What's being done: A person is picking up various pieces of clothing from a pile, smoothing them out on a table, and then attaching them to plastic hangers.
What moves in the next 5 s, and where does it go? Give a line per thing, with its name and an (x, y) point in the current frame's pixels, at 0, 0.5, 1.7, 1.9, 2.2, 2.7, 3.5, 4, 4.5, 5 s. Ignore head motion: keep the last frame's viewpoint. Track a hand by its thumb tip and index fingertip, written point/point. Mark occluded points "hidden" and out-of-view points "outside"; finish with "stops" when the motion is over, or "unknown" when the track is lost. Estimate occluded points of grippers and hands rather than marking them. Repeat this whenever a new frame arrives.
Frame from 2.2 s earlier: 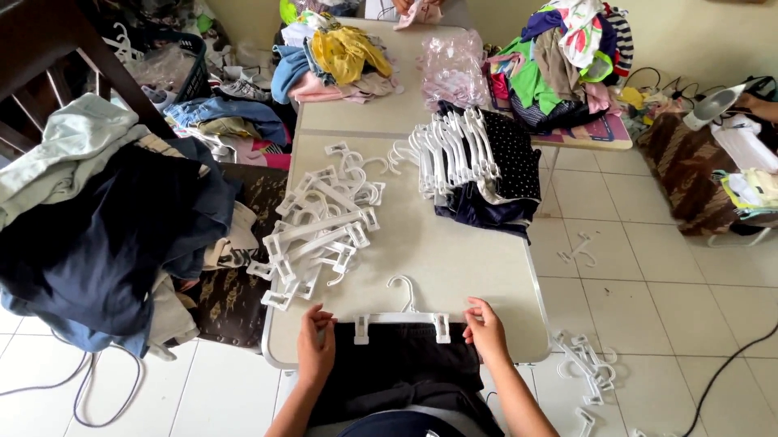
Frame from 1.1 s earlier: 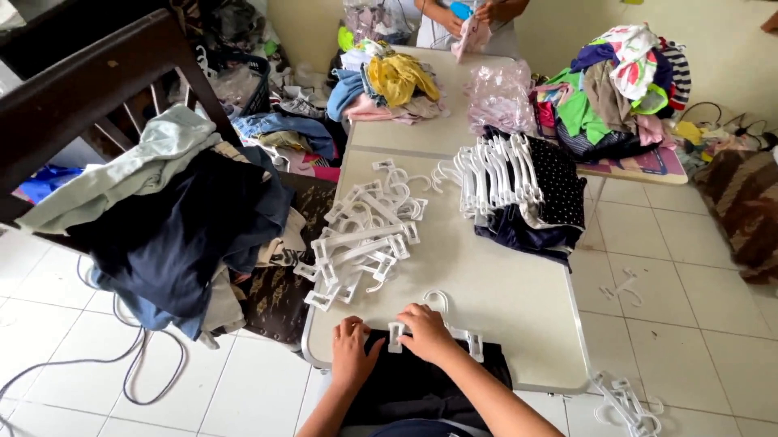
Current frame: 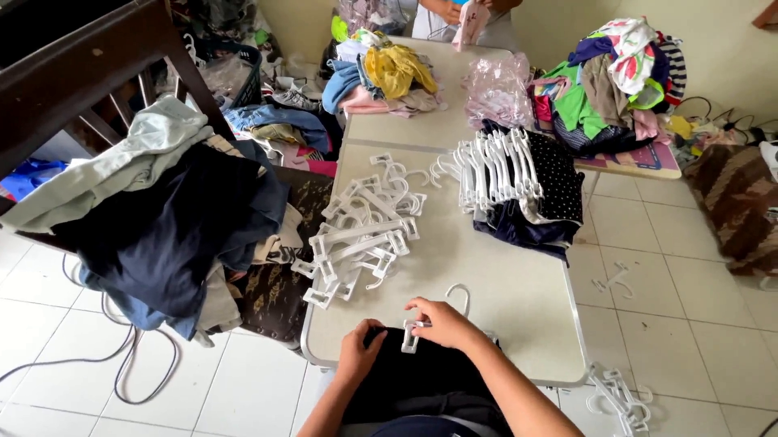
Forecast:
white plastic clip hanger: (450, 328) (440, 321) (421, 314) (421, 316) (421, 317) (420, 318) (417, 316) (418, 317) (423, 316) (424, 313)
left hand: (383, 334)/(383, 330) (383, 336)/(384, 332) (385, 333)/(380, 313) (384, 334)/(380, 315) (383, 325)/(382, 322) (384, 327)/(384, 332) (387, 348)/(385, 325) (382, 335)/(378, 324) (375, 330)/(370, 334) (366, 321)/(366, 325)
right hand: (413, 333)/(405, 313) (402, 321)/(409, 322) (403, 340)/(398, 323) (395, 343)/(389, 332) (394, 343)/(398, 334) (394, 342)/(396, 340) (406, 342)/(410, 337) (452, 338)/(466, 301) (461, 327)/(469, 324) (462, 325)/(471, 325)

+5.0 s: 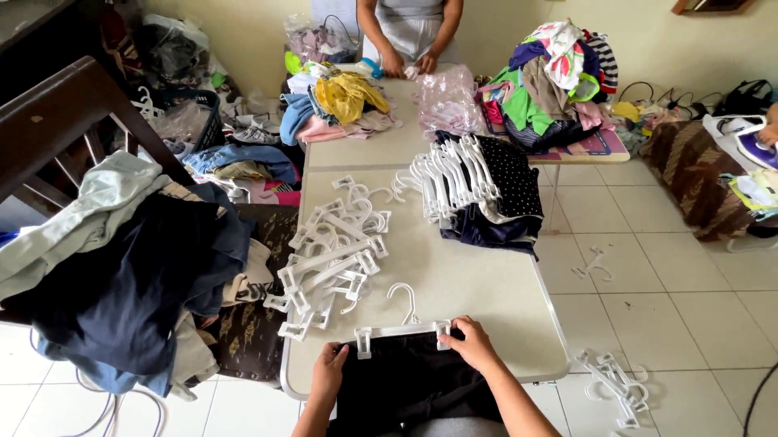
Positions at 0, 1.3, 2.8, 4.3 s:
black shorts: (408, 382) (419, 374) (430, 377) (432, 382)
left hand: (345, 347)/(346, 351) (363, 352)/(351, 352) (442, 322)/(447, 309) (446, 325)/(448, 315)
right hand: (440, 336)/(450, 334) (448, 344)/(444, 333) (456, 344)/(450, 340) (456, 348)/(454, 345)

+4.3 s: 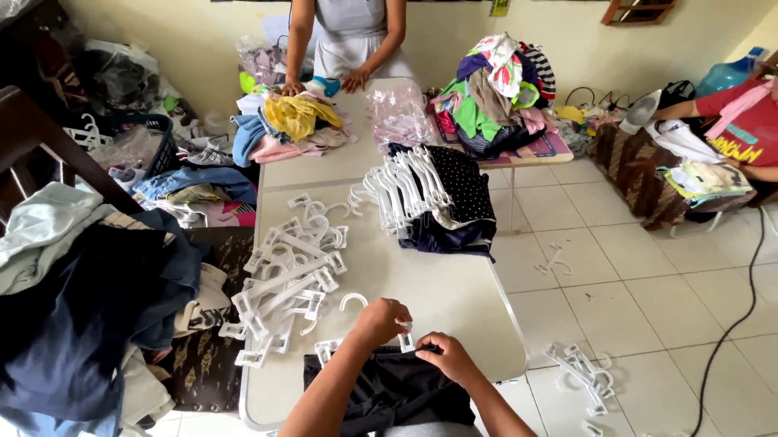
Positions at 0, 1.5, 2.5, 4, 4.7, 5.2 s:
black shorts: (395, 391) (390, 388) (375, 390) stops
white plastic clip hanger: (362, 337) (363, 339) (371, 377) (367, 388) stops
left hand: (406, 332)/(408, 322) (408, 336)/(411, 326) (340, 390)/(345, 399) (389, 368)/(394, 354) (383, 357)/(394, 356) (381, 365)/(392, 362)
right hand: (416, 353)/(415, 351) (418, 346)/(415, 345) (426, 360)/(413, 354) (403, 372)/(405, 383) (408, 376)/(411, 390) (405, 376)/(411, 391)

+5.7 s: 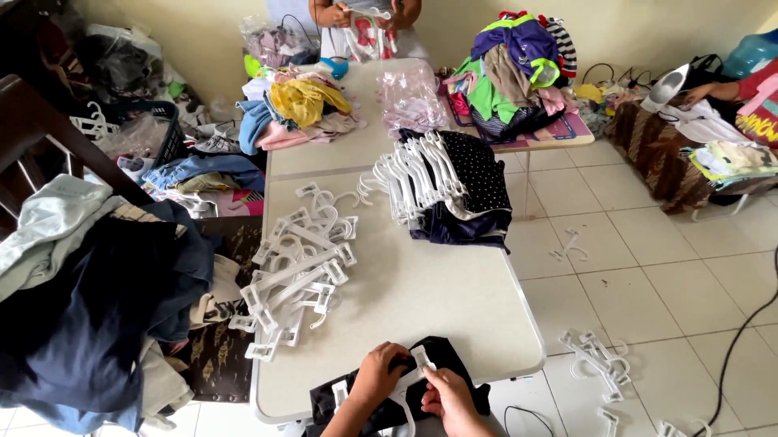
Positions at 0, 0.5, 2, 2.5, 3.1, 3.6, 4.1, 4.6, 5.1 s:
white plastic clip hanger: (387, 386) (386, 384) (381, 363) (370, 363) (365, 364) (364, 360) (368, 365) (368, 366) (376, 356)
left hand: (401, 367)/(409, 357) (383, 376)/(411, 368) (404, 339)/(408, 343) (411, 342)/(416, 324) (403, 354)/(411, 351) (410, 339)/(411, 339) (404, 352)/(412, 353) (412, 361)/(428, 343) (323, 364)/(317, 353)
right hand: (424, 366)/(431, 383) (421, 366)/(431, 387) (406, 367)/(416, 359) (408, 365)/(421, 359) (411, 364)/(419, 358) (421, 357)/(419, 352) (427, 356)/(422, 351) (417, 364)/(417, 355) (414, 355)/(413, 349)

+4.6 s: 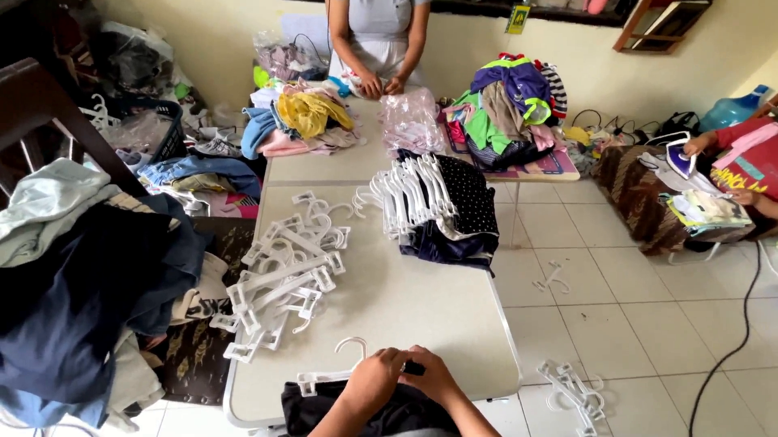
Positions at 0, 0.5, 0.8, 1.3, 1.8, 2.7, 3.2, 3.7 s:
black shorts: (389, 413) (363, 406) (361, 400) (357, 398) (358, 392) (366, 391) (364, 392) (369, 387)
white plastic clip hanger: (348, 375) (356, 365) (360, 356) (360, 353) (361, 352) (362, 363) stops
left hand: (392, 373)/(409, 356) (302, 370)/(297, 358) (309, 377)/(301, 390) (298, 362)/(284, 386) (291, 358)/(300, 362) (323, 387)/(316, 378) (321, 383)/(315, 377) (325, 381)/(317, 387)
right hand: (396, 376)/(397, 367) (394, 367)/(393, 361) (400, 359)/(398, 356) stops

